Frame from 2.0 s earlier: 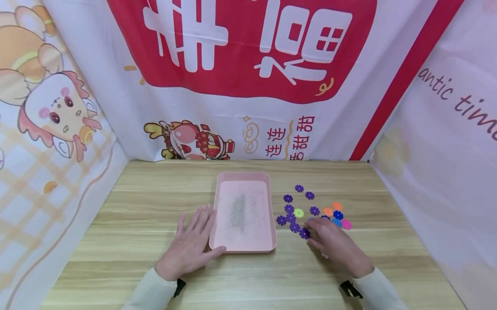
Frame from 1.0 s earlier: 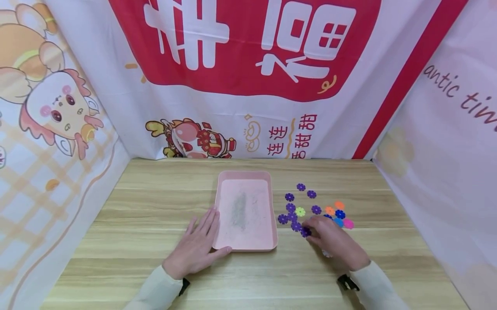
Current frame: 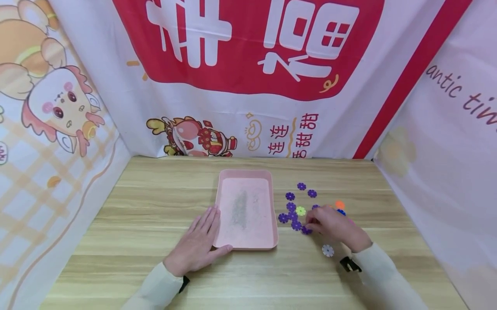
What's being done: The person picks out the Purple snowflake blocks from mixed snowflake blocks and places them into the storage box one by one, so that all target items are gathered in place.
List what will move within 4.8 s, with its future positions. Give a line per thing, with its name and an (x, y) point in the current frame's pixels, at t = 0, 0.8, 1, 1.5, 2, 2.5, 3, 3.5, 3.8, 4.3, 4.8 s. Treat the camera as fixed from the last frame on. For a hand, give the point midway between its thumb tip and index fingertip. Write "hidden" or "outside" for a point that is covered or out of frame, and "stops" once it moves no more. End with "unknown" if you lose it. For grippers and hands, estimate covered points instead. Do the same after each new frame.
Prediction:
purple snowflake block: (307, 229) (276, 221) (264, 221) (237, 227) (231, 233) stops
right hand: (302, 227) (271, 218) (259, 218) (231, 223) (224, 228) (225, 228) (246, 215) (287, 212) (307, 218) (317, 226) (317, 228)

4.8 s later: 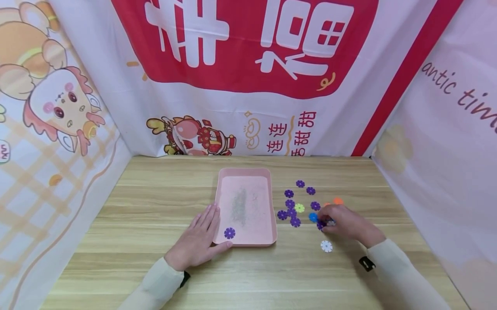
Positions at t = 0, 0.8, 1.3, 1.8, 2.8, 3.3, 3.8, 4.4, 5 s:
purple snowflake block: (322, 225) (321, 225) (323, 226) (315, 217) (264, 200) (239, 208) (232, 218) stops
right hand: (315, 225) (315, 225) (317, 224) (313, 215) (261, 196) (235, 203) (226, 213) (230, 212) (267, 190)

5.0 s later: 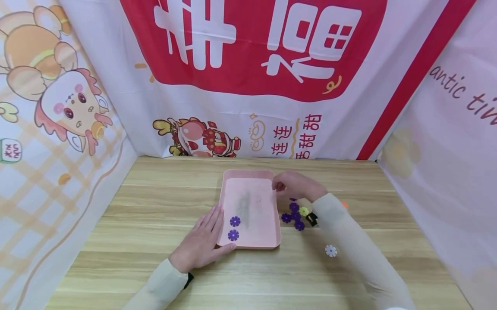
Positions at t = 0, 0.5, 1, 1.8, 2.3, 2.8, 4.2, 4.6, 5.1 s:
purple snowflake block: (319, 209) (319, 209) (319, 209) (319, 211) (320, 209) (311, 199) (244, 198) (238, 203) (238, 206)
right hand: (271, 193) (308, 194) (313, 206) (312, 210) (314, 208) (307, 197) (241, 194) (233, 198) (233, 202)

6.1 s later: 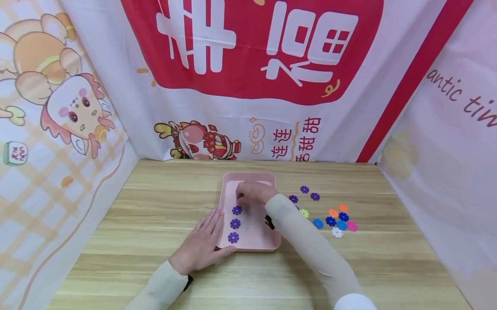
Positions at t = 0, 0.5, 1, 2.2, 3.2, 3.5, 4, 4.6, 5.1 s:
purple snowflake block: (315, 196) (315, 196) (315, 196) (315, 196) (291, 184) (275, 181) (248, 187) (240, 197) (239, 198)
right hand: (233, 202) (255, 189) (286, 190) (310, 196) (287, 182) (271, 179) (243, 184) (235, 194) (233, 194)

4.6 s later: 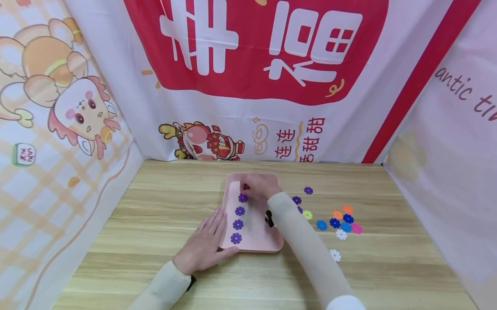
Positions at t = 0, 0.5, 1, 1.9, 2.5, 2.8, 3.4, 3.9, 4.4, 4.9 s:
purple snowflake block: (303, 229) (303, 229) (303, 229) (303, 229) (302, 228) (301, 228) (301, 224) (284, 202) (257, 189) (243, 187)
right hand: (238, 194) (236, 195) (243, 192) (288, 209) (297, 230) (294, 229) (297, 222) (280, 200) (255, 187) (241, 184)

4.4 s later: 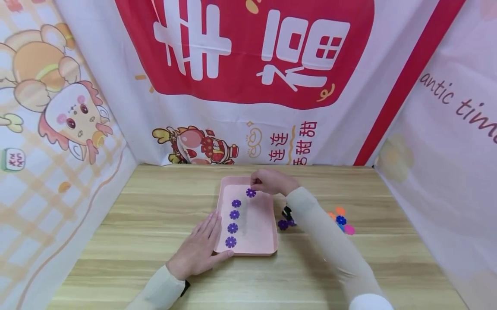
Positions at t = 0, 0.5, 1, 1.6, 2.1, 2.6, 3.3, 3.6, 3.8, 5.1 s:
purple snowflake block: (251, 192) (237, 190) stops
purple snowflake block: (283, 225) (283, 225) (283, 225) (283, 225) (283, 225) (283, 225) (281, 223) (284, 224) (286, 222) (261, 233)
right hand: (249, 190) (236, 187) (237, 188) (248, 182) (276, 193) (279, 222) (277, 223) (280, 221) (283, 217) (256, 227)

